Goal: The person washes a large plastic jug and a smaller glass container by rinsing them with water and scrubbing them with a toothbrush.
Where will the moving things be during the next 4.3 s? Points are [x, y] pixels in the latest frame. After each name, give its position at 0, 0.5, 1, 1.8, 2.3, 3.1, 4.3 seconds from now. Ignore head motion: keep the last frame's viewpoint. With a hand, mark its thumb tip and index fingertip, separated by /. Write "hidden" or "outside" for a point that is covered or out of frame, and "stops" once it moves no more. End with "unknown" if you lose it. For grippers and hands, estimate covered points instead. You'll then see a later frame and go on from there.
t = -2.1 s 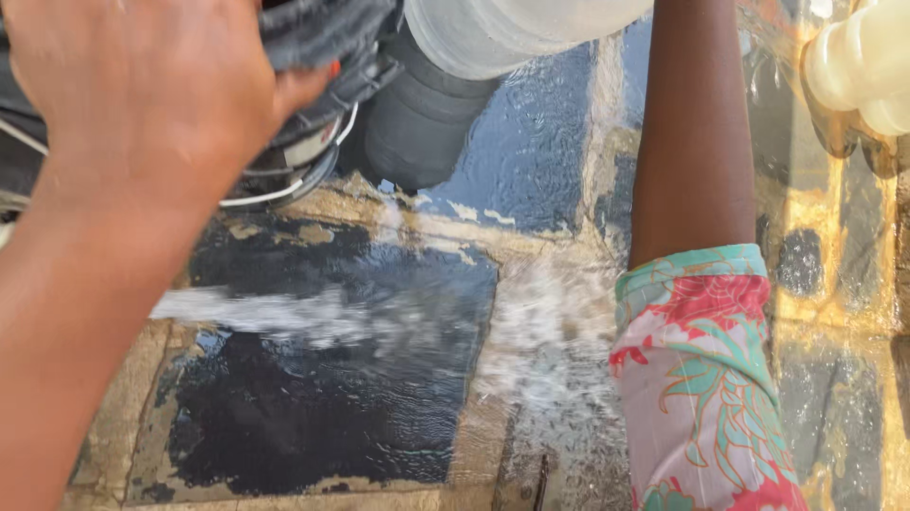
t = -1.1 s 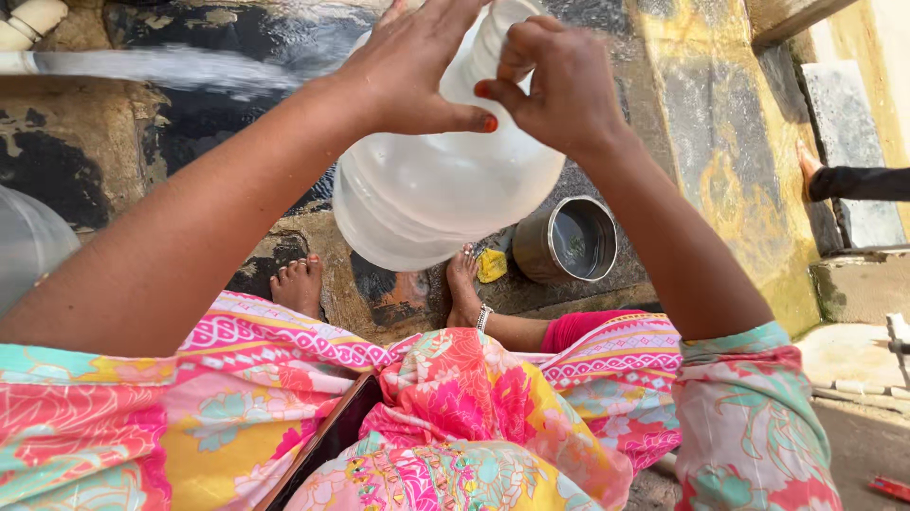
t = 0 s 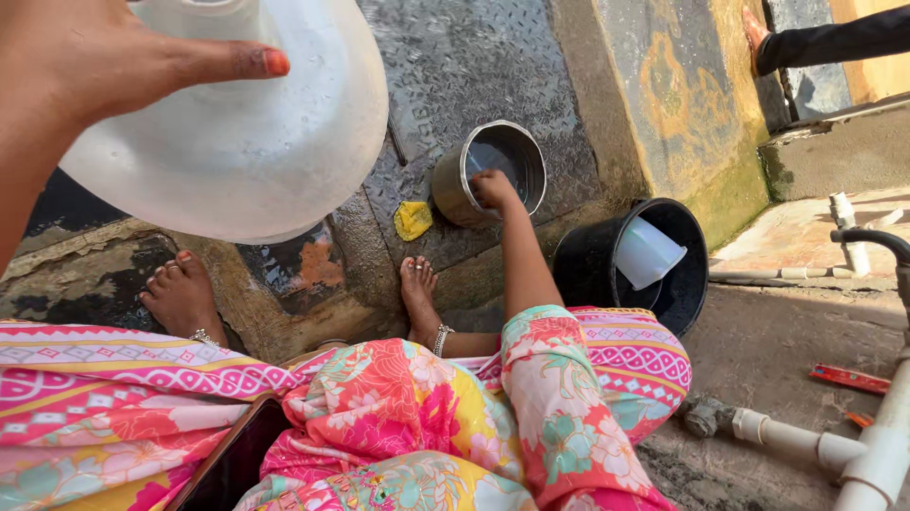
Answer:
large translucent plastic water jug: [220, 106] [233, 89] [233, 83] [233, 85] [241, 86] [322, 99] [409, 121]
handful of dark gravel: hidden hidden hidden [481, 168] [509, 171] [555, 155] [648, 99]
left hand: [260, 78]/[202, 16] [299, 88]/outside [294, 84]/outside [297, 76]/outside [318, 84]/outside [429, 93]/[397, 0] [575, 141]/[598, 78]
right hand: [468, 171]/[467, 173] [441, 190]/[451, 195] [444, 201]/[450, 213] [498, 145]/[483, 150] [526, 154]/[523, 149] [580, 143]/[582, 138] [696, 80]/[675, 65]

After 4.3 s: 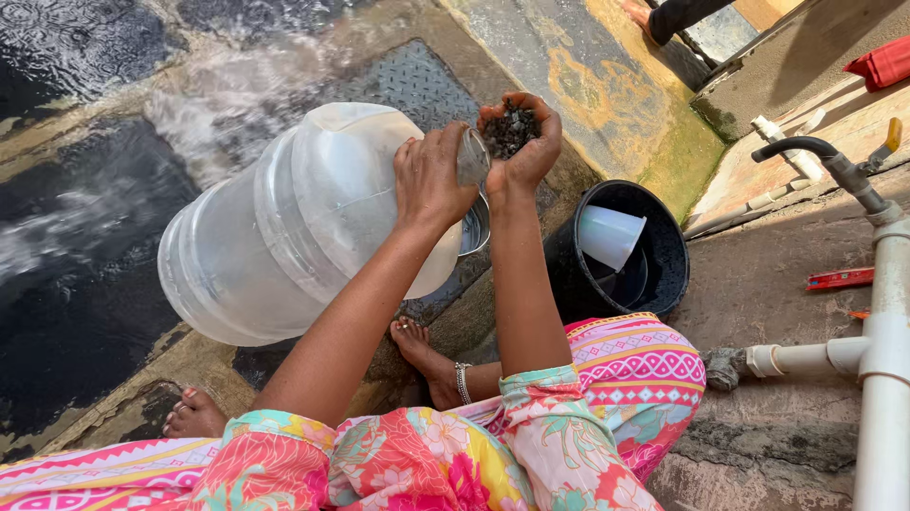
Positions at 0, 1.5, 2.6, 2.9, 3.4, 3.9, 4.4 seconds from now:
large translucent plastic water jug: [313, 224] [234, 210] [250, 200] [248, 193] [250, 199] [260, 195] [300, 206]
handful of dark gravel: hidden hidden hidden [423, 220] [454, 216] [458, 213] [523, 145]
left hand: [468, 185]/[462, 129] [330, 196]/[298, 124] [348, 169]/[322, 108] [349, 166]/[323, 99] [345, 170]/[318, 94] [364, 166]/[347, 102] [439, 175]/[431, 127]
right hand: [540, 102]/[516, 97] [403, 234]/[422, 226] [399, 238]/[395, 247] [435, 202]/[421, 205] [459, 194]/[455, 193] [473, 197]/[468, 188] [541, 132]/[541, 118]

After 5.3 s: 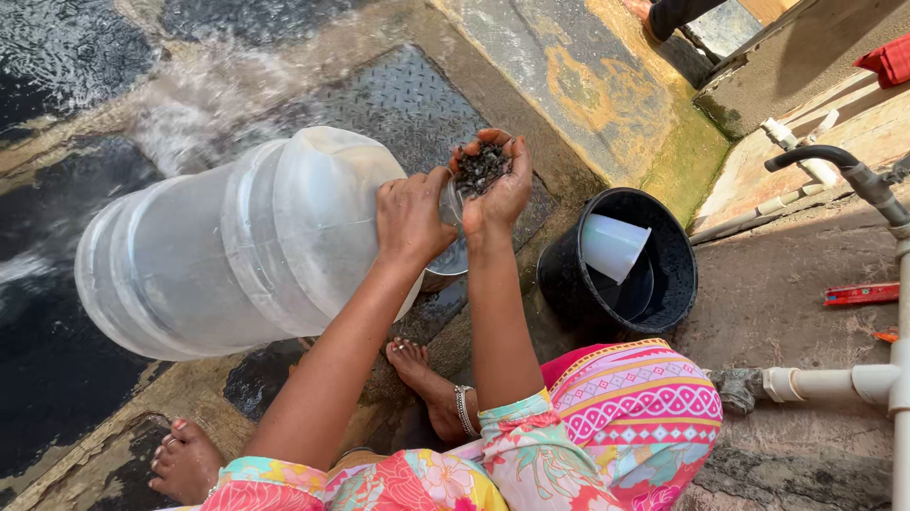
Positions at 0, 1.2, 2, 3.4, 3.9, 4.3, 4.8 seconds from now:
large translucent plastic water jug: [256, 241] [327, 238] [325, 235] [214, 262] [231, 280] stops
purple and teal toothbrush: hidden hidden hidden [449, 211] [425, 78] [222, 137] [227, 128]
handful of dark gravel: [481, 168] [494, 153] hidden hidden hidden hidden hidden
left hand: [451, 215]/[448, 176] [466, 189]/[456, 139] [470, 188]/[454, 136] [212, 188]/[197, 142] [116, 189]/[235, 163] [117, 193]/[225, 156] [214, 196]/[232, 177]
right hand: [524, 137]/[489, 137] [563, 90]/[500, 132] [556, 79]/[504, 124] [436, 212]/[449, 211] [444, 46]/outside [178, 130]/[149, 58] [176, 159]/[144, 93]

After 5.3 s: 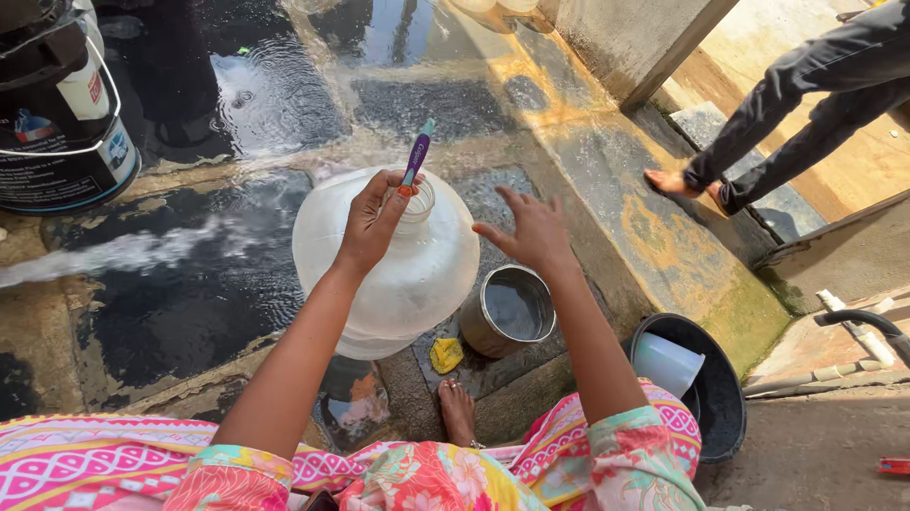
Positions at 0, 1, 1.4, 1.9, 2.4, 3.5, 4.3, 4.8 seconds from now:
large translucent plastic water jug: [385, 258] [380, 251] [389, 251] [389, 251] [389, 251] [392, 247] [363, 253] [360, 250]
purple and teal toothbrush: [414, 168] [410, 190] [409, 197] [413, 207] [417, 207] [408, 195] [403, 214] [400, 216]
left hand: [407, 191]/[418, 186] [396, 206]/[389, 164] [350, 175]/[353, 185] [288, 441]/[267, 449] [263, 402]/[252, 391] [430, 251]/[415, 177] [412, 252]/[408, 204] [414, 242]/[415, 210]
right hand: [482, 207]/[495, 186] [435, 162]/[426, 167] [412, 187]/[409, 183] [416, 198]/[409, 192] [420, 194]/[414, 194] [409, 186]/[413, 183] [418, 181]/[414, 169] [424, 177]/[420, 177]

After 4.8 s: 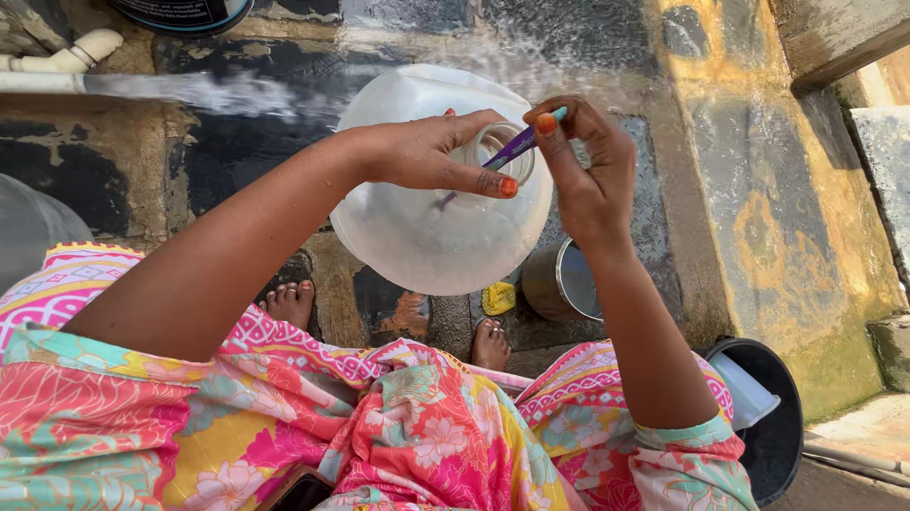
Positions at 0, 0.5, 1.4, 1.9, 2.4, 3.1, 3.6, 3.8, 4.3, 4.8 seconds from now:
large translucent plastic water jug: [441, 180] [441, 178] [441, 180] [436, 177] [434, 180] [459, 186] [453, 178] stops
purple and teal toothbrush: [502, 156] [501, 154] [533, 134] [525, 124] [527, 107] [534, 135] [582, 120] [525, 133] [506, 145] [503, 147]
left hand: [508, 195]/[519, 151] [502, 197]/[512, 149] [493, 192]/[510, 130] [509, 160]/[530, 157] [505, 152]/[525, 151] [515, 205]/[536, 110] [495, 197]/[518, 133] [493, 194]/[520, 123] [496, 203]/[519, 116] [496, 206]/[511, 115]
right hand: [551, 116]/[544, 114] [549, 113]/[543, 110] [588, 104]/[581, 93] [588, 118]/[584, 69] [599, 135]/[628, 90] [542, 122]/[549, 92] [643, 74]/[617, 89] [561, 79]/[551, 92] [537, 85]/[543, 102] [534, 94]/[541, 118]

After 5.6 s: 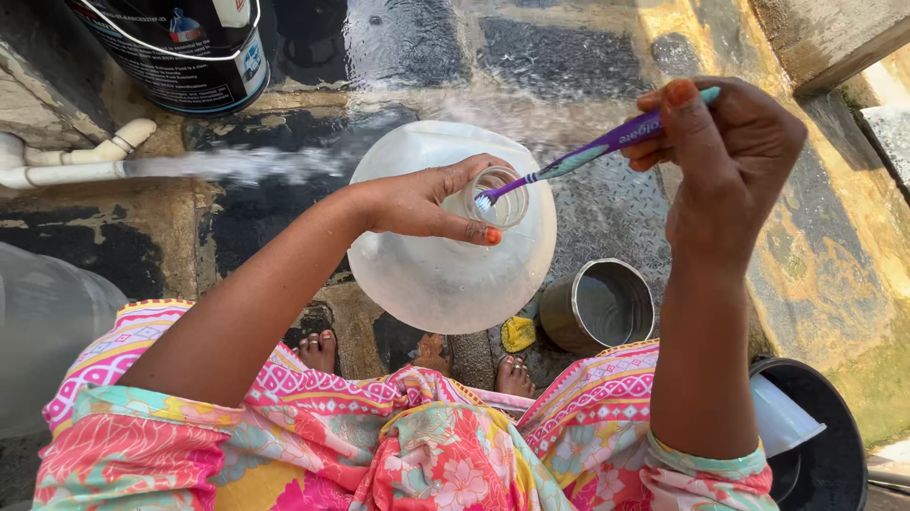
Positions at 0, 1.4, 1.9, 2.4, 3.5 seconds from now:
purple and teal toothbrush: [590, 150] [536, 177] [512, 186] [495, 179] [516, 189]
left hand: [495, 245]/[516, 173] [489, 247]/[509, 180] [486, 250]/[511, 175] [495, 245]/[508, 161] [513, 260]/[521, 157]
right hand: [665, 91]/[644, 104] [566, 134]/[561, 157] [526, 138]/[525, 156] [505, 153]/[505, 156] [524, 136]/[528, 156]

